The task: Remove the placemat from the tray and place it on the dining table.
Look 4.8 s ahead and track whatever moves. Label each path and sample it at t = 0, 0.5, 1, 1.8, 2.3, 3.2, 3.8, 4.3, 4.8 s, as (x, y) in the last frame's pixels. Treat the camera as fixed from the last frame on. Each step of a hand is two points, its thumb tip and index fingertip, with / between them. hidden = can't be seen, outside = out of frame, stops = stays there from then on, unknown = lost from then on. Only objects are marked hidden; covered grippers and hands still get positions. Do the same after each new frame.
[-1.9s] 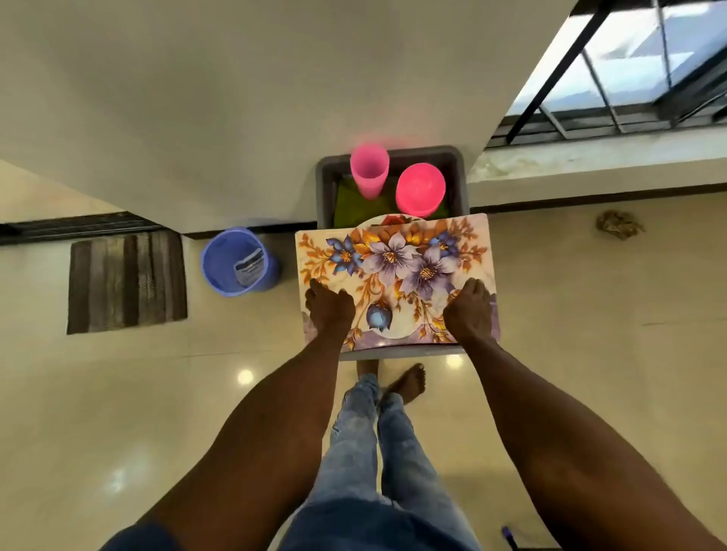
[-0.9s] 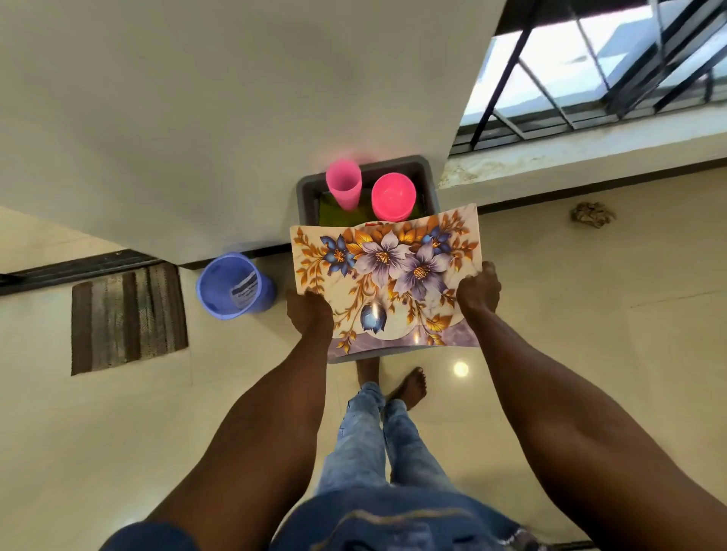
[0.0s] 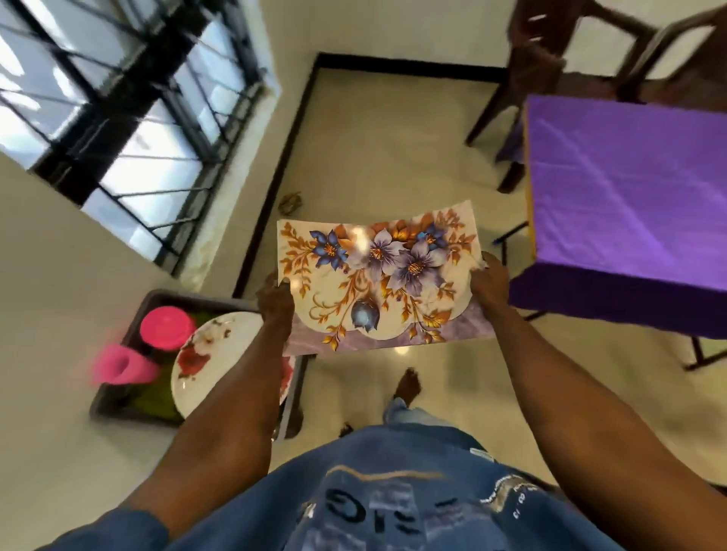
floral placemat: (382, 285) (540, 261) (660, 230) (637, 219) (666, 222) (657, 218) (675, 218) (666, 221) (662, 223)
left hand: (293, 276)/(294, 277) (451, 230)/(459, 226) (570, 192)/(567, 194) (552, 200)/(548, 201) (582, 200)/(570, 197) (570, 199)/(565, 201) (581, 201)/(582, 200) (579, 204)/(577, 205) (574, 208)/(567, 211)
right hand: (472, 264)/(472, 258) (658, 279)/(649, 271) outside outside outside outside outside outside outside

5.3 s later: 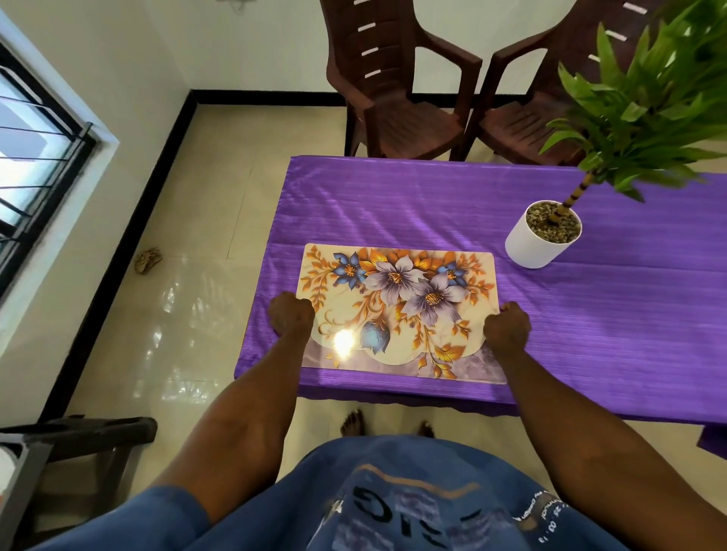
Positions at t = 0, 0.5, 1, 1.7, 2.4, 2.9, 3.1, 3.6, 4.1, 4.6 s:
floral placemat: (400, 311) (400, 311) (400, 311) (551, 344) outside outside (721, 332) outside (723, 331) (711, 329)
left hand: (303, 299)/(299, 304) (314, 302)/(295, 299) (322, 299)/(292, 285) (456, 283)/(451, 271) (612, 302)/(596, 293) (623, 299)/(607, 288) (627, 304)/(610, 301) (673, 335)/(626, 317) (674, 333)/(622, 313) (665, 331)/(613, 311)
right hand: (493, 319)/(503, 312) (479, 314)/(509, 314) (491, 310)/(497, 296) (664, 400)/(675, 387) outside outside outside outside outside outside

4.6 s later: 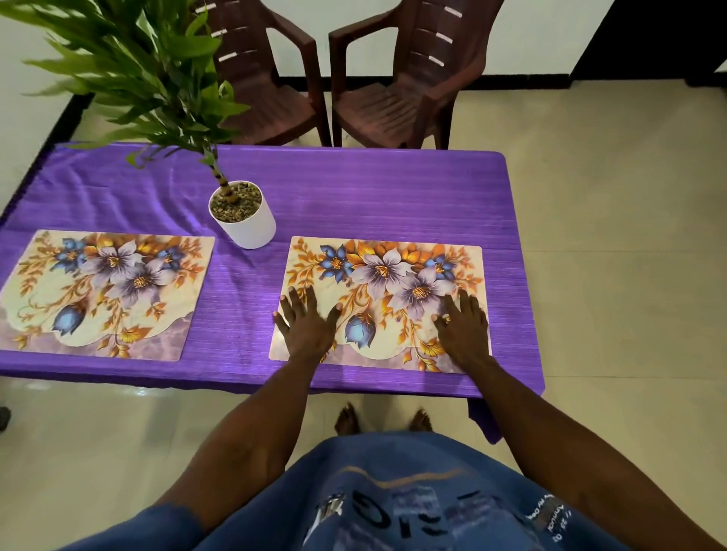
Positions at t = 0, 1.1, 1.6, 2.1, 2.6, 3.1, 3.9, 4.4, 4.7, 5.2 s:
left hand: (337, 306)/(305, 288) (337, 315)/(304, 295) (336, 320)/(305, 300) (338, 321)/(304, 300) (338, 319)/(305, 298) (338, 318)/(304, 297) (276, 355)/(279, 364) (122, 391)/(133, 398) (31, 385)/(45, 390) outside
right hand: (438, 317)/(449, 297) (440, 324)/(450, 302) (441, 325)/(452, 301) (441, 326)/(456, 302) (441, 326)/(456, 302) (441, 327)/(456, 302) (367, 346)/(366, 334) (212, 352)/(211, 352) (134, 343)/(138, 342) (56, 303)/(63, 304)

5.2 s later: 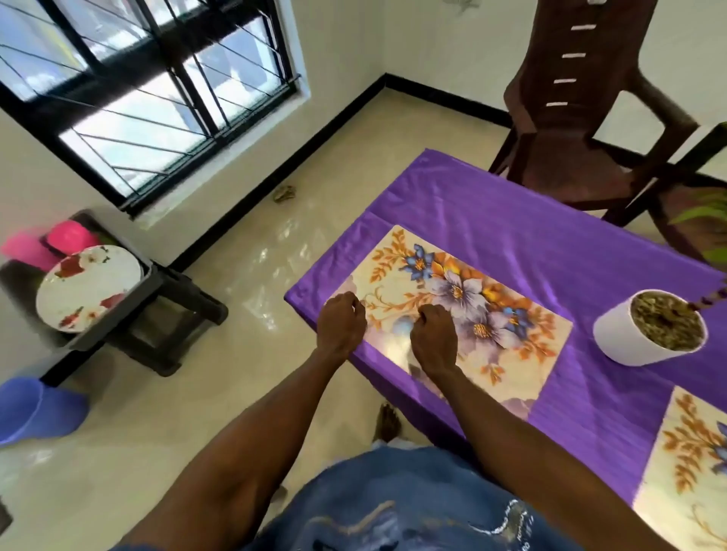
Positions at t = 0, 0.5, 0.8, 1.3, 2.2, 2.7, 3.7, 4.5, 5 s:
floral placemat: (452, 318) (452, 318) (452, 318) (443, 321) (443, 322) (444, 324) (350, 230) (271, 149) (355, 101)
left hand: (358, 300)/(353, 307) (369, 281)/(353, 265) (365, 287)/(351, 268) (367, 278)/(350, 265) (371, 275)/(361, 272) (378, 266)/(376, 265) (277, 223)/(284, 214) (227, 138)/(228, 131) (316, 76)/(318, 78)
right hand: (424, 321)/(420, 321) (415, 320)/(417, 305) (403, 325)/(413, 308) (402, 319)/(414, 305) (397, 322)/(413, 305) (398, 321)/(413, 304) (401, 239)/(428, 225) (313, 160)/(326, 155) (384, 110)/(398, 103)

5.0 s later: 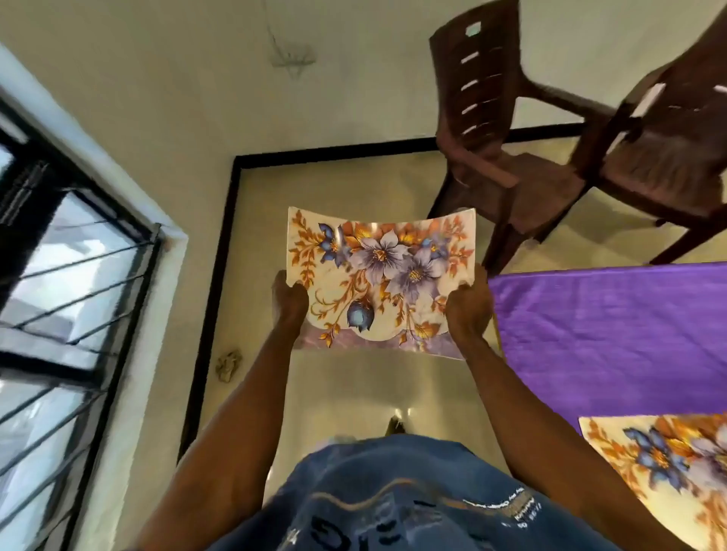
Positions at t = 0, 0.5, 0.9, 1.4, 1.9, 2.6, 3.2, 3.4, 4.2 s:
floral placemat: (381, 284) (459, 203) (521, 201) (623, 234) (655, 310) (642, 319) (656, 332) stops
left hand: (303, 282)/(301, 278) (405, 167)/(406, 166) (497, 139)/(502, 139) (658, 154)/(664, 163) outside outside outside outside outside
right hand: (465, 292)/(469, 271) (521, 247)/(536, 241) (548, 270)/(572, 276) (604, 314)/(616, 327) (577, 346)/(584, 362) (556, 334)/(560, 347) (564, 338)/(561, 349) (565, 338)/(564, 347) (574, 338)/(565, 351)

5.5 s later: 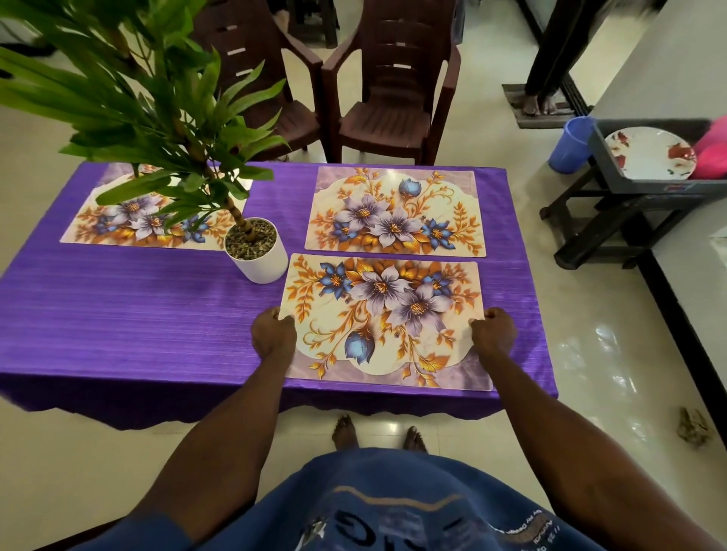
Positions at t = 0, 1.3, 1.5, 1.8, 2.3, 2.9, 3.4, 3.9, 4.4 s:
floral placemat: (385, 320) (384, 322) (385, 321) (385, 320) (387, 320) (347, 350) (188, 374) (84, 362) (98, 314)
left hand: (289, 315)/(289, 314) (285, 317)/(281, 317) (287, 318)/(283, 317) (288, 317)/(285, 316) (295, 305)/(280, 310) (231, 359)/(226, 357) (49, 413)/(48, 410) outside outside
right hand: (476, 319)/(483, 316) (475, 319)/(484, 315) (471, 318)/(483, 318) (471, 321)/(480, 319) (478, 309)/(489, 307) (450, 310)/(447, 317) (291, 314)/(299, 316) (190, 311)/(198, 318) (193, 291)/(209, 298)

